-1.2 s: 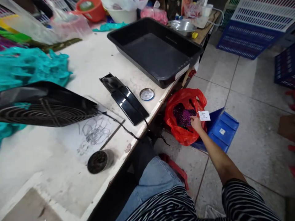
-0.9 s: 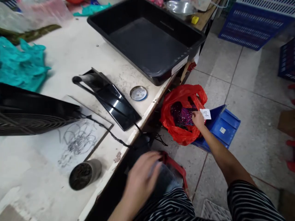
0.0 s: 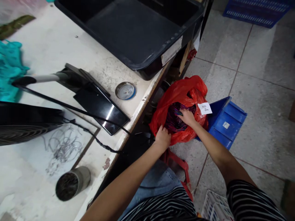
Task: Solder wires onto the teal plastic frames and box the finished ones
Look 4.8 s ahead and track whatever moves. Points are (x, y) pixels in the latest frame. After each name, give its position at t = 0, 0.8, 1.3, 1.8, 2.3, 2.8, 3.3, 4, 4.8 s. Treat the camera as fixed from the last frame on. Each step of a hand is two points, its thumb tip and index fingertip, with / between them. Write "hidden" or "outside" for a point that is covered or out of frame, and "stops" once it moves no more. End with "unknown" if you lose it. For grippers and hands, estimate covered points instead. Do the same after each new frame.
red plastic bag: (179, 109) (182, 111) (183, 113) (182, 112) (182, 111) (184, 110) (185, 111) (185, 111) (182, 109)
purple wire bundle: (176, 117) (178, 125) (180, 129) (176, 128) (176, 125) (182, 128) (186, 125) (185, 134) (193, 121)
left hand: (170, 140)/(169, 135) (182, 146)/(185, 142) (180, 152)/(186, 147) (179, 130)/(178, 125) (180, 122)/(178, 123) (181, 126)/(180, 128) (183, 125)/(182, 125) (185, 135)/(183, 133) (164, 119)/(156, 109)
right hand: (177, 116)/(177, 114) (173, 120)/(175, 122) (175, 112)/(180, 118) (171, 117)/(172, 124) (195, 133)/(193, 134) (190, 131)/(189, 132) (192, 131)/(190, 132) (179, 128)/(182, 129) (189, 116)/(195, 118)

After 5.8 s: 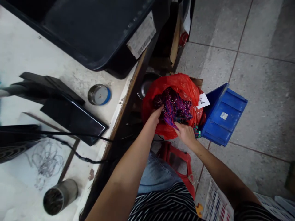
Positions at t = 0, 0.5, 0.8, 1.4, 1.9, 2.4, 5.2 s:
purple wire bundle: (171, 117) (167, 117) (172, 122) (173, 117) (167, 129) (160, 128) (173, 116)
right hand: (174, 128)/(173, 123) (171, 125)/(170, 121) (178, 130)/(177, 126) (179, 127)/(177, 124) (175, 136)/(173, 134) (165, 115)/(168, 111) (168, 103)/(169, 102)

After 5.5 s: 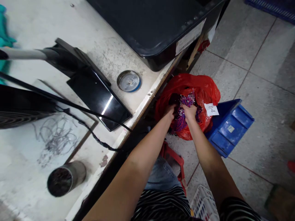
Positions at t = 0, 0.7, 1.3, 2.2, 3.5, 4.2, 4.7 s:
purple wire bundle: (183, 118) (182, 119) (181, 118) (181, 118) (198, 192) hidden hidden
left hand: (177, 104)/(177, 104) (176, 105)/(176, 105) (176, 106)/(174, 107) (177, 108)/(173, 106) (193, 199)/(192, 156) unknown
right hand: (181, 104)/(182, 105) (181, 104)/(181, 105) (180, 104)/(181, 105) (180, 105)/(181, 105) (211, 155)/(209, 150) unknown

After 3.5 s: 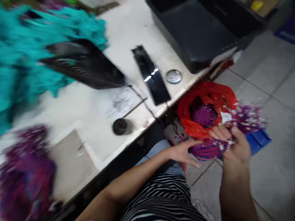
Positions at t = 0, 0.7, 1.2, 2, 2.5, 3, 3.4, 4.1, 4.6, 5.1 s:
purple wire bundle: (217, 146) hidden outside hidden hidden hidden hidden hidden hidden hidden
purple wire bundle: (14, 178) (14, 178) (14, 178) (5, 208) outside outside outside outside hidden hidden
purple wire bundle: (37, 181) (37, 181) (37, 181) (37, 181) (37, 181) outside outside hidden hidden hidden
left hand: (203, 172)/(205, 145) outside outside (27, 217)/(17, 203) outside outside outside unknown
right hand: (230, 126)/(226, 129) outside outside (19, 155)/(18, 155) outside outside outside outside (212, 143)/(206, 141) (201, 131)/(200, 131)

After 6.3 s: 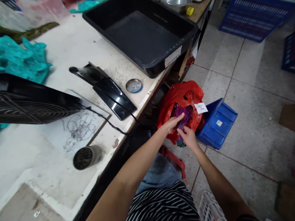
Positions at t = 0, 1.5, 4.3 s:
purple wire bundle: (181, 126) (185, 106) (213, 123)
left hand: (185, 116)/(184, 122) (186, 122)/(185, 115) (207, 136)/(209, 128)
right hand: (178, 128)/(179, 131) (187, 93)/(187, 94) (183, 108)/(185, 110)

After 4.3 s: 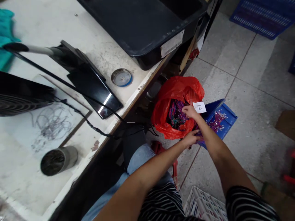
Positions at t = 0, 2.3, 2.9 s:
purple wire bundle: (211, 128) (217, 129) (217, 129)
purple wire bundle: (177, 114) (173, 111) (175, 105)
left hand: (203, 141)/(206, 132) (163, 114)/(160, 109) (176, 116)/(175, 117)
right hand: (180, 107)/(181, 110) (171, 119)/(173, 117) (175, 102)/(178, 106)

